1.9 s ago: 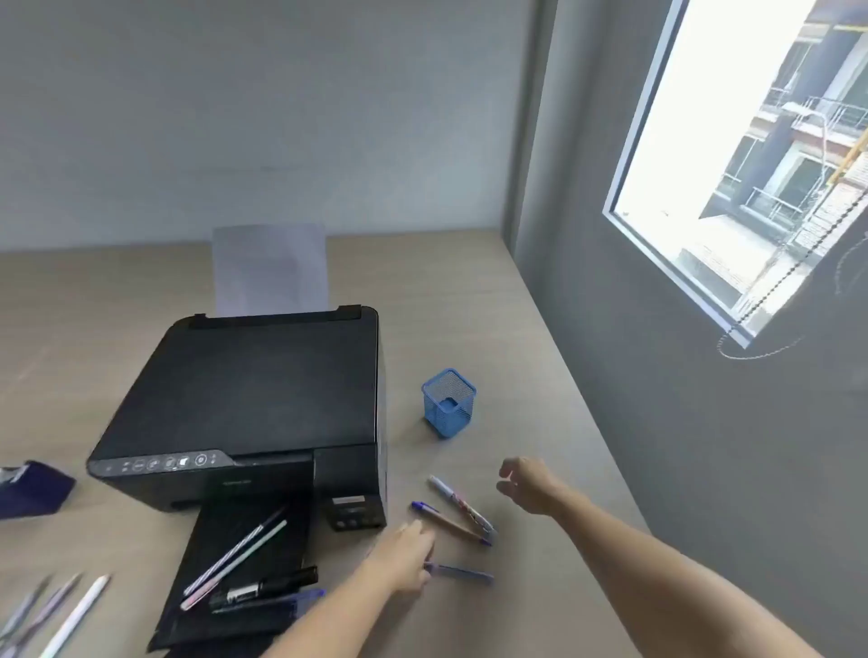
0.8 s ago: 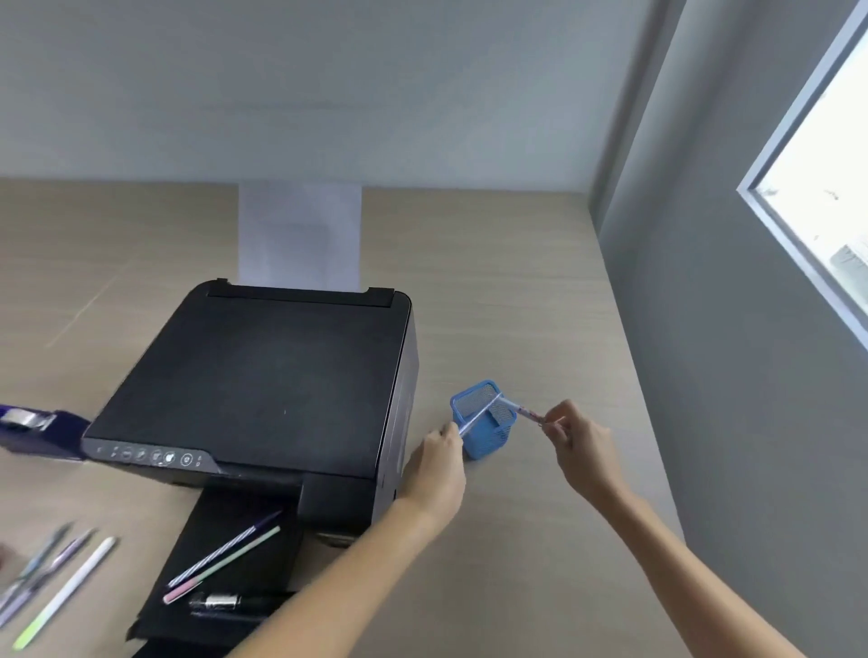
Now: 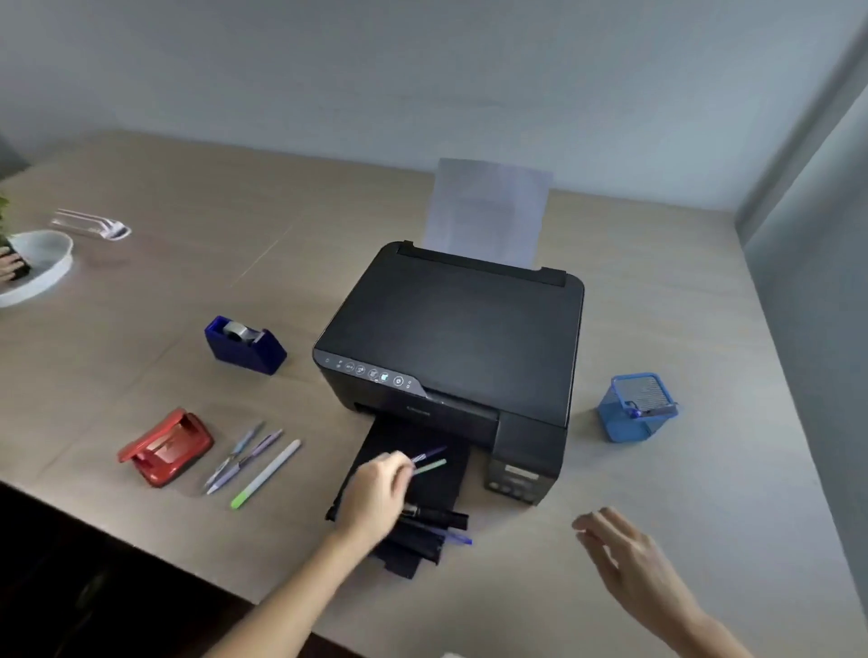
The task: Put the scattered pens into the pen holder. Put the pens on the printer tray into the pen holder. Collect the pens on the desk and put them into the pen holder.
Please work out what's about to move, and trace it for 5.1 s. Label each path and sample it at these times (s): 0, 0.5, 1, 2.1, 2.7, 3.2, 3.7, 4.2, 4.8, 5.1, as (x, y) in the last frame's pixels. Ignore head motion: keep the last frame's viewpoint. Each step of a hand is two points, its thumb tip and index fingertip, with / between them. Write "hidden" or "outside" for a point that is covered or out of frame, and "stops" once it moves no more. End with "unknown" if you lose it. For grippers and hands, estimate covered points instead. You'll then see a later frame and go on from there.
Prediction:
blue and white striped pen: (419, 457) (398, 448) (413, 442) (598, 365) hidden hidden hidden hidden hidden hidden
black marker and blue pen: (434, 521) (413, 502) (421, 516) (703, 416) (650, 406) stops
pink and green pen: (423, 469) (423, 469) hidden hidden hidden hidden hidden (375, 459) (317, 422) (287, 411)
bunch of white, purple and blue pens: (248, 464) (248, 464) (248, 464) (248, 464) (248, 464) (248, 464) (260, 458) (267, 460) (262, 456) (231, 444)
left hand: (407, 470)/(411, 477) (359, 460)/(367, 454) (388, 461)/(398, 429) (571, 368)/(568, 373) (627, 391)/(637, 372) (297, 441)/(304, 428) (249, 500)/(245, 466) (248, 507)/(245, 486) (255, 468)/(243, 465) (213, 457)/(215, 463)
right hand: (581, 533)/(573, 534) (446, 506)/(447, 498) (445, 538)/(450, 535) (738, 437)/(729, 436) (680, 378)/(680, 363) (385, 463)/(398, 453) (406, 442)/(440, 429) (401, 466)/(410, 466) (337, 439)/(338, 447) (293, 416)/(308, 444)

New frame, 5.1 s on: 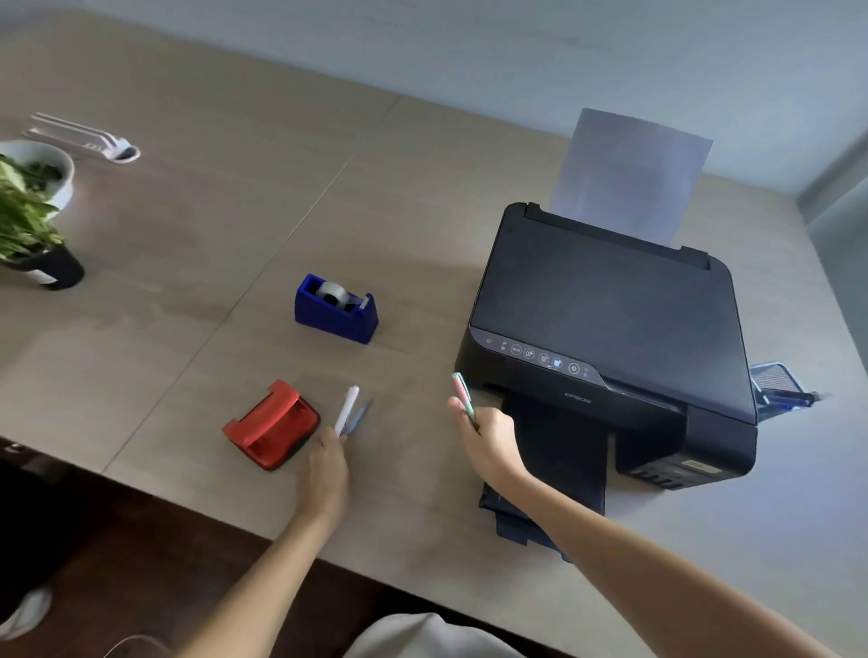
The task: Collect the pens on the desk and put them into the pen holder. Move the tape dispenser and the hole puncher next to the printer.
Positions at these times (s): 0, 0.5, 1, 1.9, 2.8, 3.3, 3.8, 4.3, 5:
pink and green pen: (467, 400) (427, 431) (400, 442) outside hidden hidden hidden hidden hidden
bunch of white, purple and blue pens: (345, 423) (366, 439) (326, 434) (786, 372) hidden hidden hidden hidden hidden
blue tape dispenser: (335, 309) (335, 309) (335, 309) (335, 309) (335, 309) (335, 309) (335, 313) (344, 317) (813, 328)
red hole puncher: (273, 425) (273, 425) (273, 425) (273, 425) (273, 425) (273, 425) (291, 430) (267, 421) (749, 470)
left hand: (339, 440)/(337, 445) (365, 448)/(354, 460) (331, 446)/(343, 446) (794, 374)/(795, 384) (794, 308)/(785, 292) (373, 369)/(354, 343) (294, 427)/(278, 407) (265, 420)/(252, 409) (805, 494)/(784, 462)
right hand: (453, 401)/(483, 435) (413, 428)/(406, 443) (402, 431)/(397, 412) outside (854, 312)/(832, 313) (487, 275)/(481, 270) (322, 319)/(342, 289) (336, 318)/(333, 299) (863, 345)/outside

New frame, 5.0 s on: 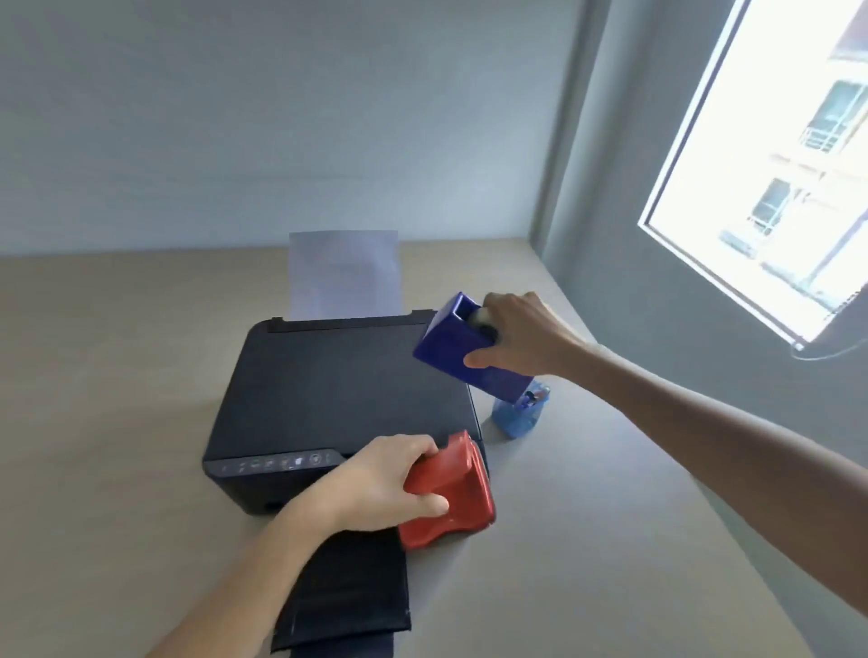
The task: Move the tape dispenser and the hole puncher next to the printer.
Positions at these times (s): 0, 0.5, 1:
blue tape dispenser: (473, 351) (600, 479) (571, 479)
red hole puncher: (448, 493) (530, 526) (517, 501)
left hand: (449, 502)/(441, 478) (539, 523)/(535, 507) (516, 488)/(518, 471)
right hand: (469, 361)/(487, 342) (603, 473)/(617, 472) (568, 466)/(589, 449)

